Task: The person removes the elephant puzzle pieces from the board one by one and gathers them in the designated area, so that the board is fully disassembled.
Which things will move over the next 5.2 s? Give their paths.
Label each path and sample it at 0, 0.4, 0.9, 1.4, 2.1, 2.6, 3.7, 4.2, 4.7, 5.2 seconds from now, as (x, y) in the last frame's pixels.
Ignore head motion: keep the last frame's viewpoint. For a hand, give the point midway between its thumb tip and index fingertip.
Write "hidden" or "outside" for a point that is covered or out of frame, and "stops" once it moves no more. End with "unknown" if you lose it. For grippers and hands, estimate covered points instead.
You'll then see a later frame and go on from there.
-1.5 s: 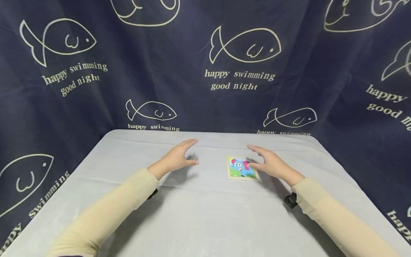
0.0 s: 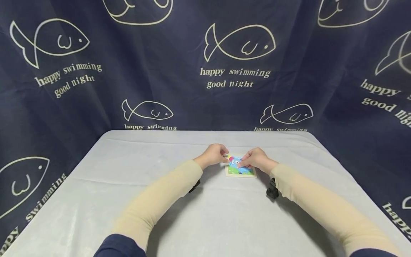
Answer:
yellow and pink puzzle piece: (231, 158) (231, 159) (231, 158) (231, 159) (231, 158) (231, 157) (226, 150) (216, 145) (202, 145) (192, 147)
left hand: (232, 158) (233, 159) (232, 159) (232, 159) (232, 159) (231, 158) (227, 147) (217, 143) (203, 142) (192, 144)

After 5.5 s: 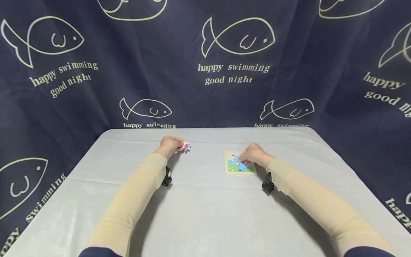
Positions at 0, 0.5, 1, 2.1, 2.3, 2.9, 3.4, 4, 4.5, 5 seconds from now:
left hand: (187, 144) (181, 146) (179, 147) (190, 146) (201, 147) (215, 152) (221, 155) (230, 159) (234, 163) (233, 163)

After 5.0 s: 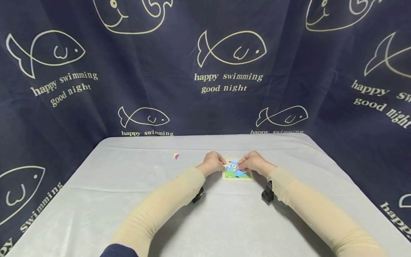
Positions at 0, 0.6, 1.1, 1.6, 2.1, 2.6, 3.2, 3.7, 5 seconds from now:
blue elephant trunk puzzle piece: (229, 167) (229, 166) (229, 166) (229, 165) (229, 166) (229, 165) (223, 156) (211, 155) (193, 152)
left hand: (230, 169) (230, 167) (230, 166) (229, 166) (230, 166) (230, 166) (224, 157) (211, 155) (193, 151)

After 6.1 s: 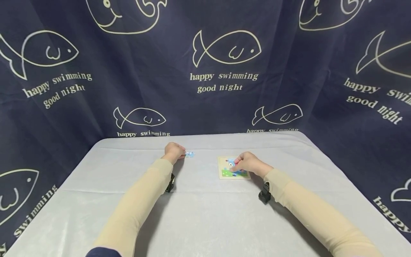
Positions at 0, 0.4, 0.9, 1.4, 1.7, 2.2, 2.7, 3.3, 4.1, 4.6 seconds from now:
left hand: (189, 153) (187, 149) (195, 151) (207, 156) (214, 159) (224, 166) (229, 170) stops

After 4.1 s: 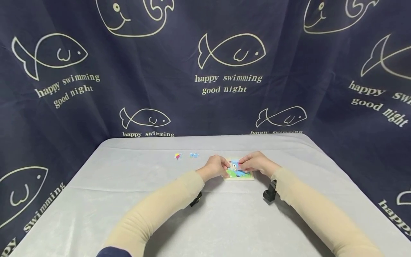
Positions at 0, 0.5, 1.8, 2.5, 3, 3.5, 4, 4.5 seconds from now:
green grass puzzle piece: (231, 173) (231, 172) (230, 171) (223, 166) (215, 159) (210, 155) stops
left hand: (233, 173) (233, 174) (233, 170) (225, 162) (217, 156) (212, 151) (212, 152) (211, 154)

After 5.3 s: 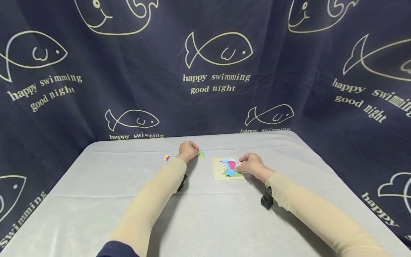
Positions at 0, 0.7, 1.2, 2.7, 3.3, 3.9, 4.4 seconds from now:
blue elephant head puzzle piece: (227, 162) (227, 162) (227, 162) (227, 162) (227, 161) (226, 159) (221, 155)
left hand: (202, 152) (220, 160) (222, 161) (224, 160) (225, 160) (224, 160) (219, 155)

